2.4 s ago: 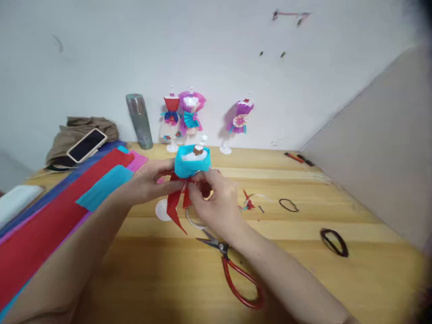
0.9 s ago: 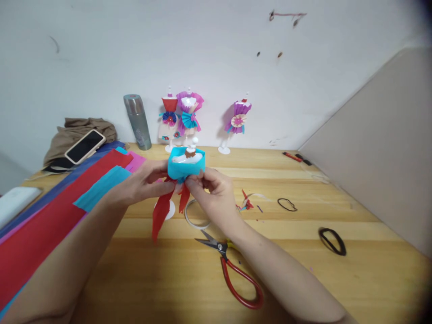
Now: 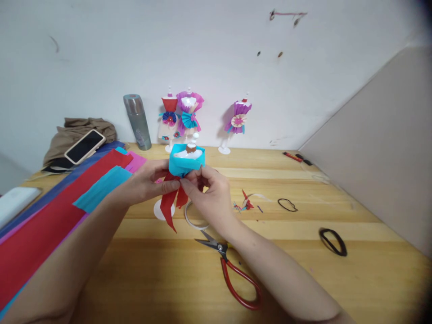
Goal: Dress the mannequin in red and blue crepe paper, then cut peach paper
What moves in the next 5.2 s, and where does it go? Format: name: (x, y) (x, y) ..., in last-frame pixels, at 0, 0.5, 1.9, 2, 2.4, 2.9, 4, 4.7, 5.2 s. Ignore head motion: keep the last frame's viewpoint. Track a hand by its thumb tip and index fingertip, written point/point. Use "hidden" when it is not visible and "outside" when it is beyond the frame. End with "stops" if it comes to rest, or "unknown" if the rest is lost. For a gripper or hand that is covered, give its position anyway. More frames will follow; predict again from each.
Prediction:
right hand: (183, 180)/(189, 187) (185, 178)/(190, 187) (183, 180)/(191, 188) (183, 180)/(191, 188) (184, 180)/(191, 187) (188, 183)/(189, 187) (188, 184)/(187, 185) (183, 183)/(190, 189) (191, 184)/(190, 188)

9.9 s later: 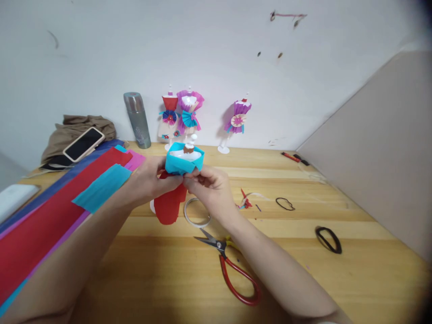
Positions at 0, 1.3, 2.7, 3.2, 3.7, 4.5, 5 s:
left hand: (182, 177)/(177, 179) (182, 181)/(186, 178) (188, 175)/(189, 175) (188, 175)/(191, 171) (186, 182)/(190, 168) (184, 185)/(186, 169) (167, 180)/(180, 157)
right hand: (185, 181)/(187, 186) (182, 179)/(190, 186) (185, 183)/(187, 185) (189, 178)/(188, 182) (188, 181)/(187, 182) (187, 180)/(189, 174) (199, 169)/(197, 167)

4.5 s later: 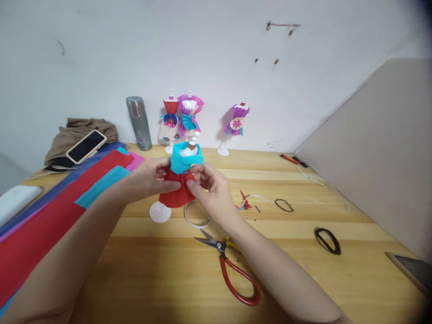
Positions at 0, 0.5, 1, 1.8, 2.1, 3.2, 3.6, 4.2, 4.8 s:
white mannequin dressed in blue and red crepe paper: (180, 176) (173, 175) (187, 205) (197, 203) (185, 198) (207, 179) (215, 182) (216, 185) (200, 186)
left hand: (185, 186)/(187, 170) (169, 180)/(181, 159) (177, 206)/(200, 183) unknown
right hand: (188, 181)/(189, 175) (199, 170)/(197, 168) (221, 152)/(192, 151) (197, 141)/(206, 158) (175, 138)/(193, 158) (206, 126)/(205, 137) (226, 129)/(219, 135) (226, 133)/(221, 139) (229, 134)/(223, 139)

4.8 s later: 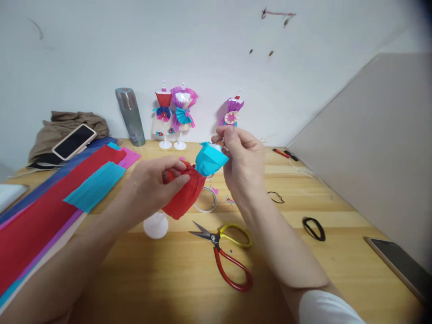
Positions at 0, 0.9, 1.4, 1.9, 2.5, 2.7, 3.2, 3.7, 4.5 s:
white mannequin dressed in blue and red crepe paper: (193, 180) (175, 229) (182, 224) (181, 209) (180, 207) stops
left hand: (186, 176)/(186, 177) (177, 226)/(175, 233) (180, 224)/(180, 228) (184, 211)/(183, 215) (183, 206)/(181, 210) (183, 207)/(181, 213) (185, 207)/(182, 208) (185, 208)/(183, 210) (184, 208)/(182, 213)
right hand: (222, 127)/(216, 131) (208, 221)/(201, 221) (219, 220)/(210, 223) (217, 207)/(208, 208) (203, 205)/(197, 205) (193, 205)/(189, 206) (192, 205)/(188, 207) (192, 205)/(188, 204) (191, 206)/(184, 199)

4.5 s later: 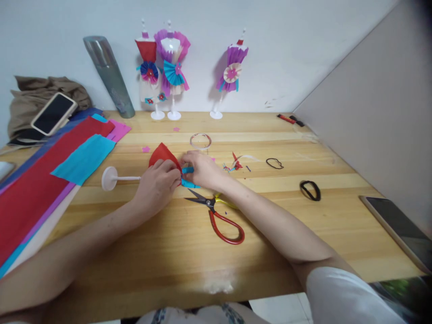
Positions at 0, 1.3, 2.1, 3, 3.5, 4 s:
left hand: (178, 177)/(176, 182) (178, 176)/(176, 185) (178, 177)/(177, 184) (177, 179)/(177, 185) (177, 182)/(179, 187) (176, 186)/(177, 192)

